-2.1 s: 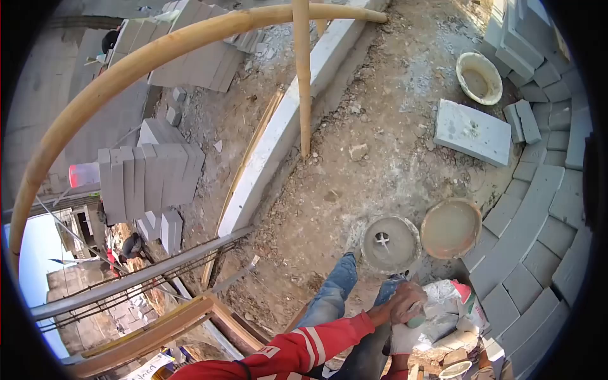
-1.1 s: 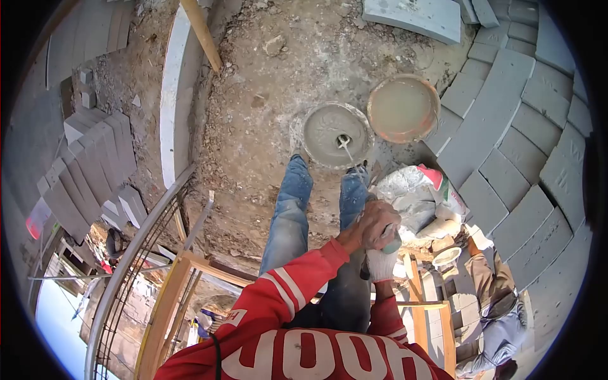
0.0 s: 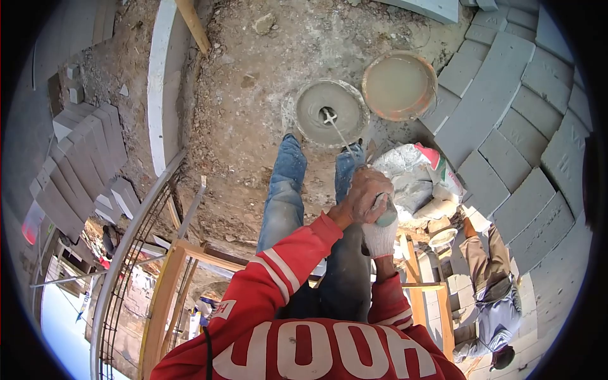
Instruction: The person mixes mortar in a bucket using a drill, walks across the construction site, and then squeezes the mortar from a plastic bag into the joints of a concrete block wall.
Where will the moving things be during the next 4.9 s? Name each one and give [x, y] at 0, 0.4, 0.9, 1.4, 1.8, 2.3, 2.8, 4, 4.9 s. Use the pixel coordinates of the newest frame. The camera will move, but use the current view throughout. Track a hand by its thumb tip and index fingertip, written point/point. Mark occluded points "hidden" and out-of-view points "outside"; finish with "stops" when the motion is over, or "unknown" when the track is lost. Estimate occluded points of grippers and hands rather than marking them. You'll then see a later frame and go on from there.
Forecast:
green drill with mixing paddle: [383, 209] [374, 210] [396, 205] [389, 221] [388, 202] [360, 199] [370, 215] [372, 189] [355, 213]
left hand: [383, 197]/[391, 188] [374, 199]/[381, 189] [398, 194]/[403, 186] [395, 211]/[395, 205] [388, 189]/[397, 180] [356, 189]/[363, 177] [368, 204]/[376, 194] [368, 178]/[369, 165] [354, 207]/[360, 196]
right hand: [361, 212]/[370, 200] [352, 211]/[361, 203] [375, 201]/[383, 196] [368, 220]/[383, 206] [365, 202]/[378, 189] [341, 202]/[350, 192] [354, 215]/[359, 212] [350, 192]/[361, 180] [333, 215]/[343, 205]

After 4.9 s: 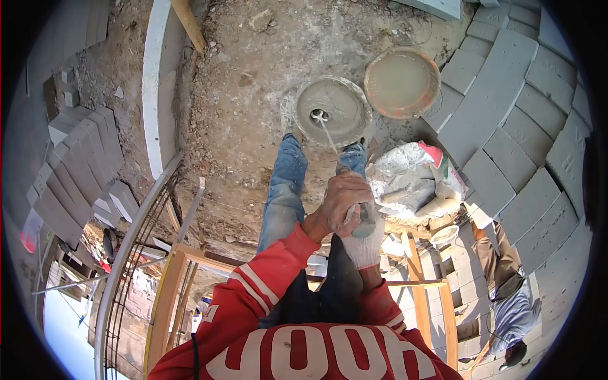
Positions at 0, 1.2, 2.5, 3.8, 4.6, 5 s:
green drill with mixing paddle: [362, 218] [382, 211] [405, 220] [414, 208] [405, 218] [376, 214]
left hand: [362, 212]/[368, 200] [381, 201]/[389, 190] [426, 224]/[418, 213] [431, 218]/[427, 205] [414, 223]/[413, 213] [376, 207]/[380, 197]
right hand: [339, 219]/[349, 209] [358, 210]/[367, 205] [393, 225]/[392, 218] [401, 215]/[406, 208] [385, 224]/[389, 220] [359, 220]/[365, 212]

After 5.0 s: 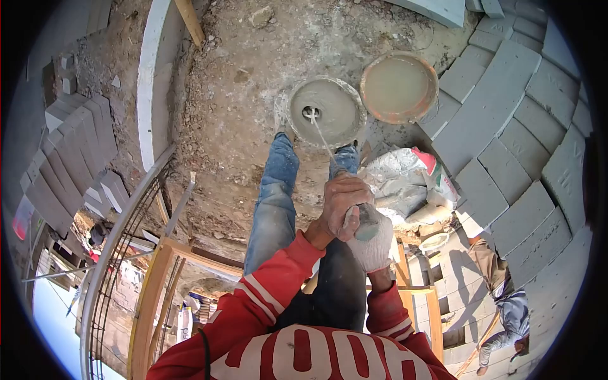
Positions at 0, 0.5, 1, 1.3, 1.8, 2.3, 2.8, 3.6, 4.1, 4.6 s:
green drill with mixing paddle: [364, 219] [387, 187] [354, 215] [374, 192] [389, 225] [364, 243] [359, 198] [382, 213] [398, 226] [376, 239]
left hand: [363, 212]/[368, 202] [377, 179]/[380, 164] [346, 204]/[352, 192] [366, 185]/[370, 171] [388, 220]/[390, 212] [361, 238]/[368, 225] [352, 189]/[358, 176] [379, 205]/[382, 192] [394, 219]/[396, 207] [369, 236]/[374, 221]
right hand: [346, 224]/[353, 217] [363, 189]/[370, 183] [336, 215]/[345, 210] [350, 192]/[360, 183] [366, 234]/[380, 214] [342, 242]/[351, 236] [340, 201]/[349, 194] [364, 213]/[369, 211] [376, 222]/[382, 220] [355, 241]/[362, 236]

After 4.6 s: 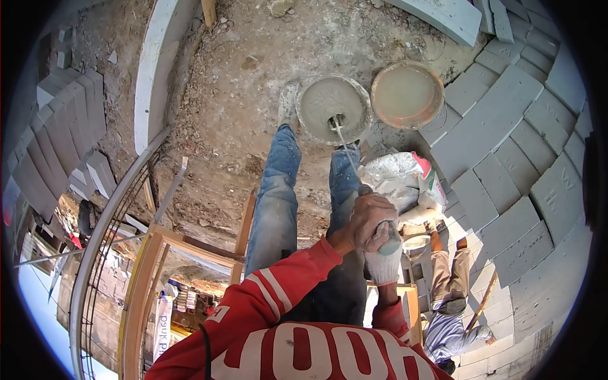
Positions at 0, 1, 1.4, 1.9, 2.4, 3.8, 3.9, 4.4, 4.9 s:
green drill with mixing paddle: [387, 237] [379, 212] [390, 207] [384, 195] [378, 214] [396, 215] [398, 210] [395, 208] [386, 205]
left hand: [385, 234]/[389, 220] [379, 202]/[383, 191] [392, 201]/[394, 191] [385, 185]/[388, 177] [380, 206]/[381, 196] [394, 208]/[399, 196] [398, 204]/[403, 193] [394, 202]/[399, 191] [387, 197]/[392, 184]
right hand: [364, 237]/[371, 233] [358, 215]/[365, 209] [368, 204]/[374, 202] [364, 193]/[373, 188] [359, 215]/[366, 212] [374, 216]/[381, 212] [377, 207]/[384, 205] [374, 208]/[380, 206] [363, 205]/[371, 198]

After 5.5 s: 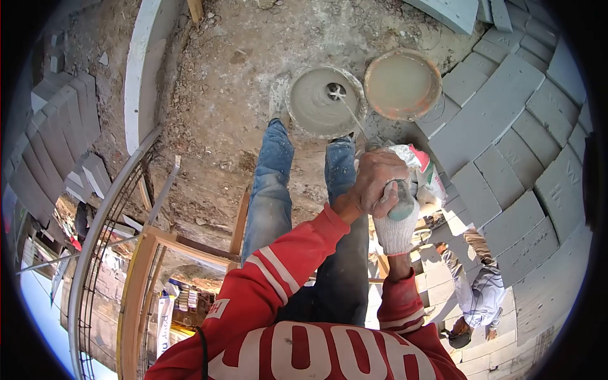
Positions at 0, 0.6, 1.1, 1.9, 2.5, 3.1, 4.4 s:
green drill with mixing paddle: [398, 199] [381, 213] [374, 212] [397, 205] [389, 219] [377, 223] [390, 217]
left hand: [398, 193]/[403, 178] [380, 205]/[384, 195] [370, 204]/[380, 192] [398, 190]/[408, 181] [387, 208]/[396, 202] [378, 211]/[388, 202] [388, 207]/[401, 198]
right hand: [373, 195]/[381, 189] [358, 209]/[363, 207] [351, 207]/[358, 206] [372, 202]/[380, 194] [363, 220]/[372, 207] [354, 218]/[360, 217] [367, 214]/[377, 203]

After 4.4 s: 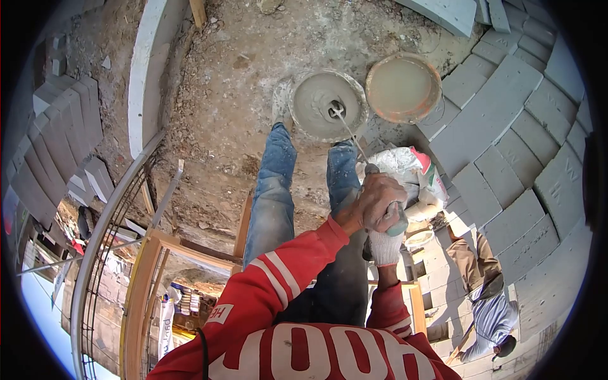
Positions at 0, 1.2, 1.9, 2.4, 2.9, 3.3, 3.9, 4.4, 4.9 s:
green drill with mixing paddle: [393, 218] [375, 212] [383, 221] [399, 270] [452, 264] [453, 204] [454, 190] stops
left hand: [391, 208]/[403, 199] [373, 201]/[383, 190] [382, 215]/[389, 202] [405, 267]/[414, 248] [468, 277]/[475, 260] [468, 218]/[470, 207] [470, 200]/[470, 191] [473, 187]/[466, 179] [465, 181]/[461, 175]
right hand: [370, 215]/[380, 204] [348, 215]/[356, 204] [360, 218]/[368, 211] [378, 287]/[382, 285] [424, 258]/[434, 253] [420, 205]/[437, 196] [422, 191]/[445, 178] [432, 188]/[438, 181] [428, 189]/[431, 182]

